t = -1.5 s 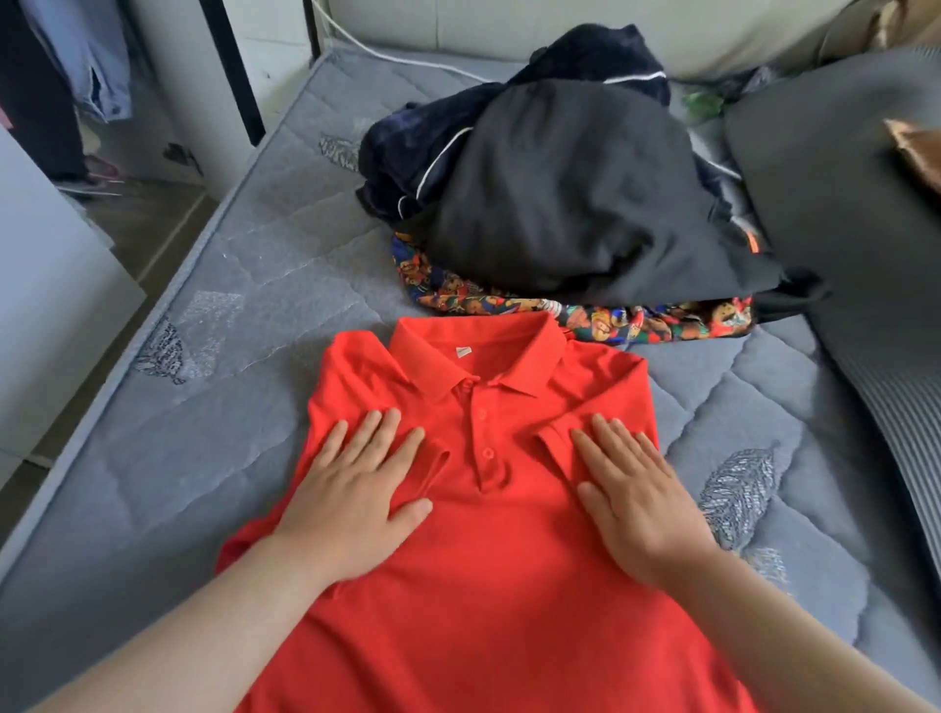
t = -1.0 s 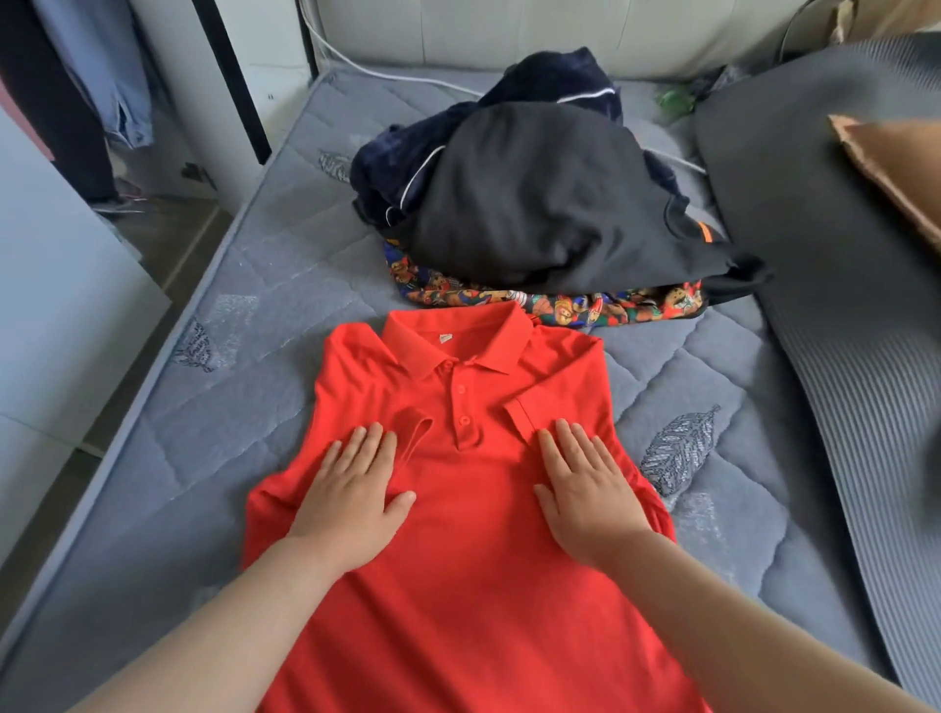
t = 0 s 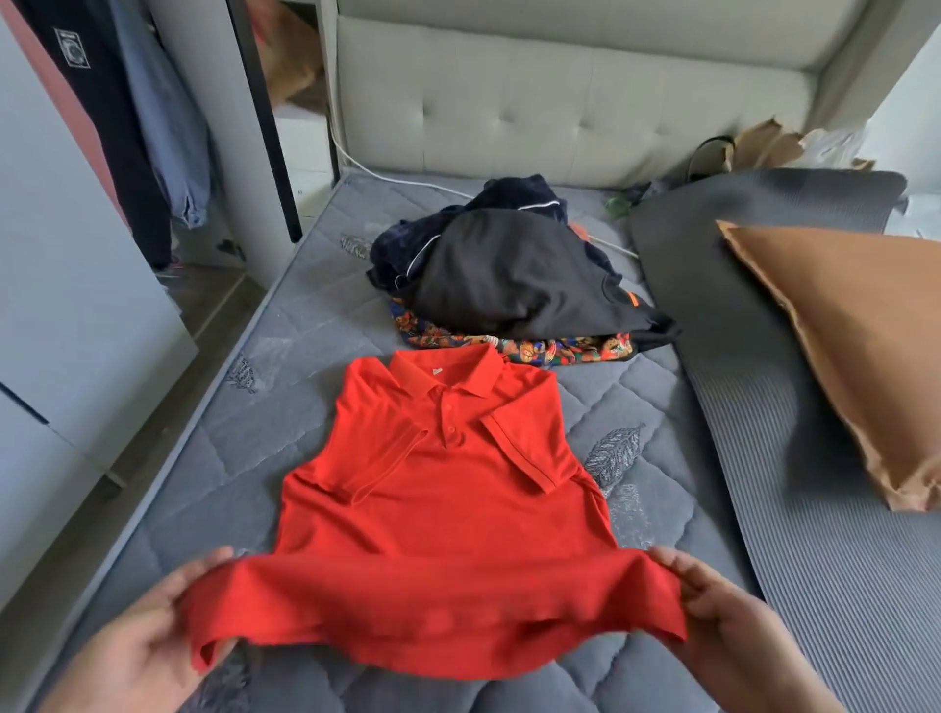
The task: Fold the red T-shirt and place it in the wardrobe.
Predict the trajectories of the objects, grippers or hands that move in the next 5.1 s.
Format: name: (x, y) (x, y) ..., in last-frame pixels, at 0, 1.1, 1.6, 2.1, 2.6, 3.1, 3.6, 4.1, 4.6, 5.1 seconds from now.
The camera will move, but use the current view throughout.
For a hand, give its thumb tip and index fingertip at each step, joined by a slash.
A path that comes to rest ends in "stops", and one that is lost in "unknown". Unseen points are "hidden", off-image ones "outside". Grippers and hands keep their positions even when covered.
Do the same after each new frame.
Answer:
red polo T-shirt: (445, 522) (446, 459) (444, 444) (438, 458) (456, 489) (456, 497) (397, 481) (376, 472) (376, 491) (381, 494)
left hand: (186, 561)/(235, 517) (340, 395)/(326, 396) (309, 481)/(313, 474) (205, 359)/(218, 353) (384, 430)/(373, 396) (463, 490)/(449, 447) (408, 401)/(421, 415) (342, 401)/(344, 392) (322, 508)/(302, 499) (319, 531)/(320, 518)
right hand: (677, 625)/(639, 572) (546, 387)/(558, 395) (579, 477)/(575, 480) (663, 371)/(637, 356) (562, 414)/(572, 398) (560, 476)/(553, 442) (390, 464)/(390, 421) (332, 546)/(328, 545) (382, 534)/(394, 502) (400, 526)/(407, 528)

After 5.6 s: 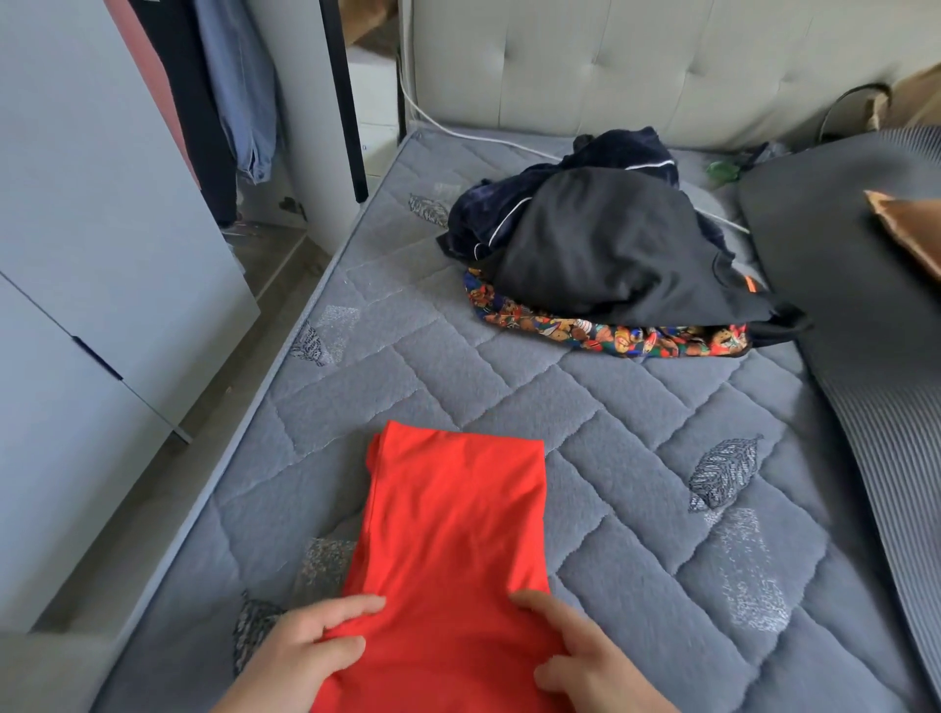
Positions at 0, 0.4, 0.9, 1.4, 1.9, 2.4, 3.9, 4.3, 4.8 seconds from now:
red polo T-shirt: (448, 581) (457, 522) (461, 507) (462, 502) (464, 500) (469, 505) (480, 426) stops
left hand: (348, 649)/(390, 605) (376, 561)/(391, 534) (397, 473)/(388, 502) (481, 517)/(476, 462) (452, 483)/(446, 440) (431, 478)/(421, 483) (439, 391)/(433, 410) (440, 383)/(436, 403) (441, 387)/(438, 403)
right hand: (527, 689)/(491, 614) (517, 562)/(507, 556) (540, 478)/(544, 524) (541, 466)/(550, 459) (490, 470)/(492, 435) (518, 467)/(522, 487) (527, 413)/(542, 438) (524, 409)/(540, 437) (528, 399)/(533, 424)

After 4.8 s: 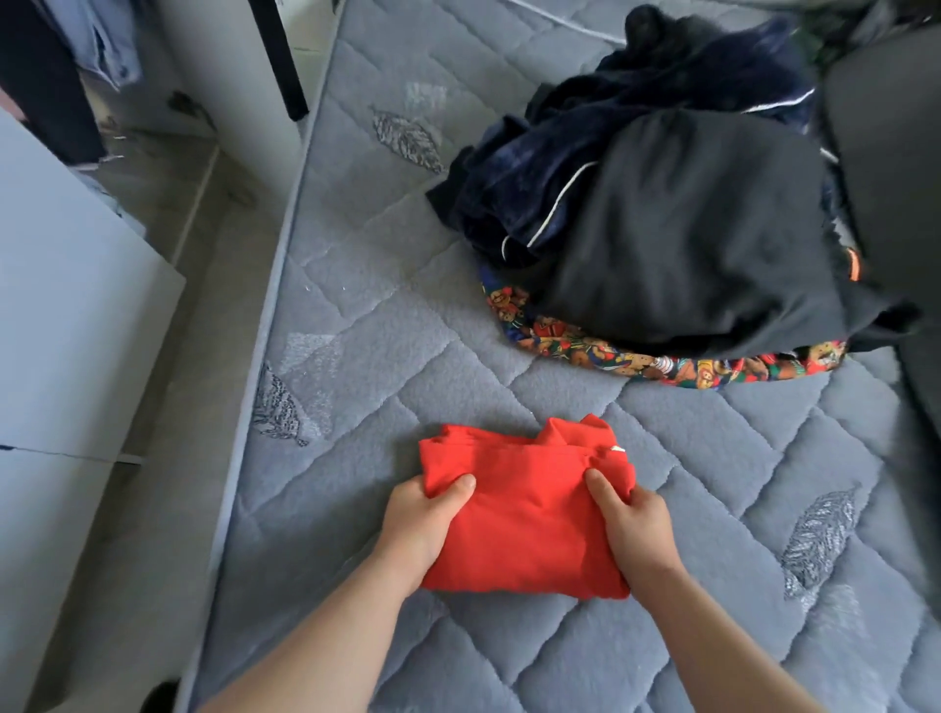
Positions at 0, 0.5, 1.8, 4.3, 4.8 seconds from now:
red polo T-shirt: (526, 515) outside hidden hidden hidden
left hand: (475, 475)/(470, 489) outside unknown
right hand: (587, 470)/(599, 512) outside unknown

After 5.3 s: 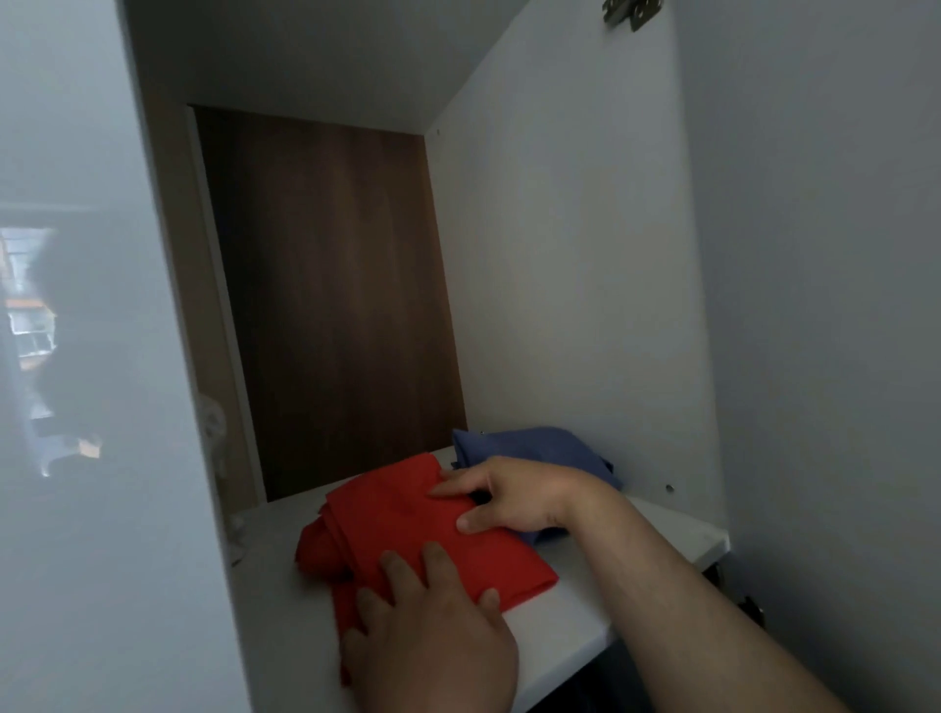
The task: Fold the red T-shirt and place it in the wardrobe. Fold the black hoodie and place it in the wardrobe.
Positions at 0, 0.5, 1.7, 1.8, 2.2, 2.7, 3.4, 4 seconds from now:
left hand: (487, 572)/(423, 523) (481, 572)/(430, 511) (485, 560)/(439, 496) (500, 553)/(450, 492) outside/(617, 643) unknown
right hand: (453, 523)/(424, 487) (512, 490)/(496, 484) (447, 491)/(430, 469) (483, 477)/(463, 453) (635, 639)/(611, 598) unknown

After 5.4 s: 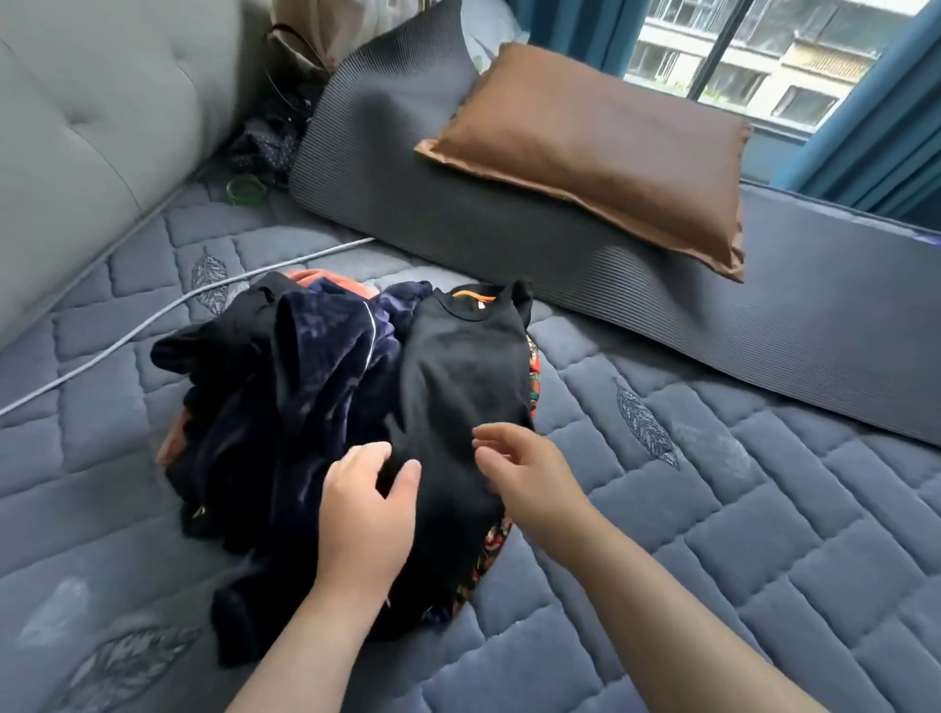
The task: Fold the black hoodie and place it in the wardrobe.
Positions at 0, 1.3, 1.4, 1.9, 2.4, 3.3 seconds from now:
black sweatshirt with teddy-bear print sleeve: (456, 426) (788, 690) (781, 685) (765, 683) (769, 678) outside
left hand: (403, 460)/(392, 451) outside outside/(790, 712) outside (714, 495)/(706, 445) outside
right hand: (477, 451)/(465, 435) outside outside outside/(876, 712) outside outside

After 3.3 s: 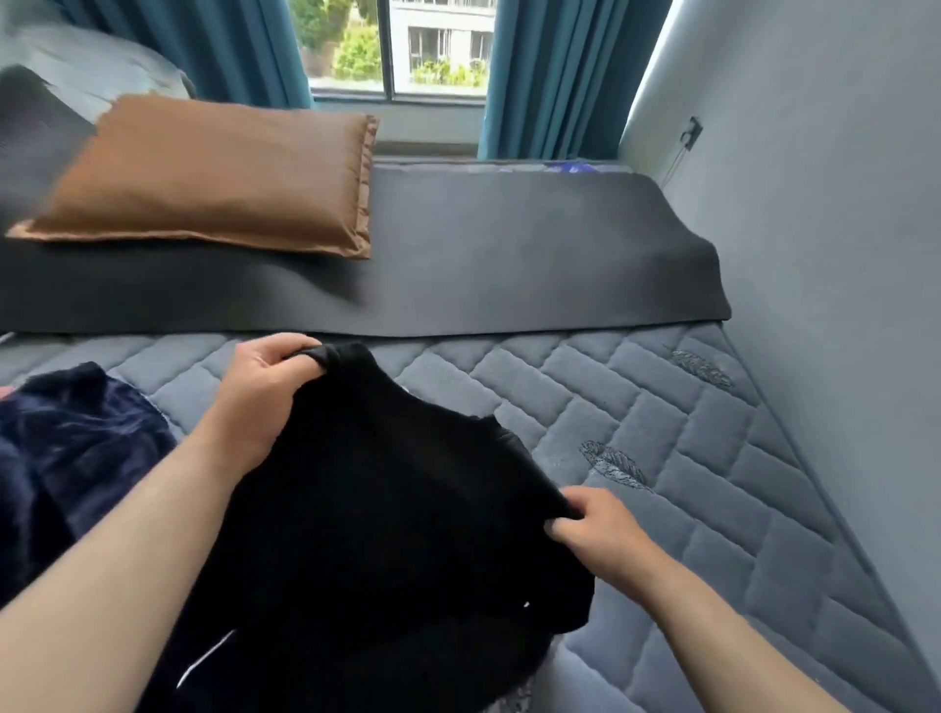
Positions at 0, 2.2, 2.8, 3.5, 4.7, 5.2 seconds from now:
black sweatshirt with teddy-bear print sleeve: (390, 544) hidden hidden hidden (537, 461) (521, 439)

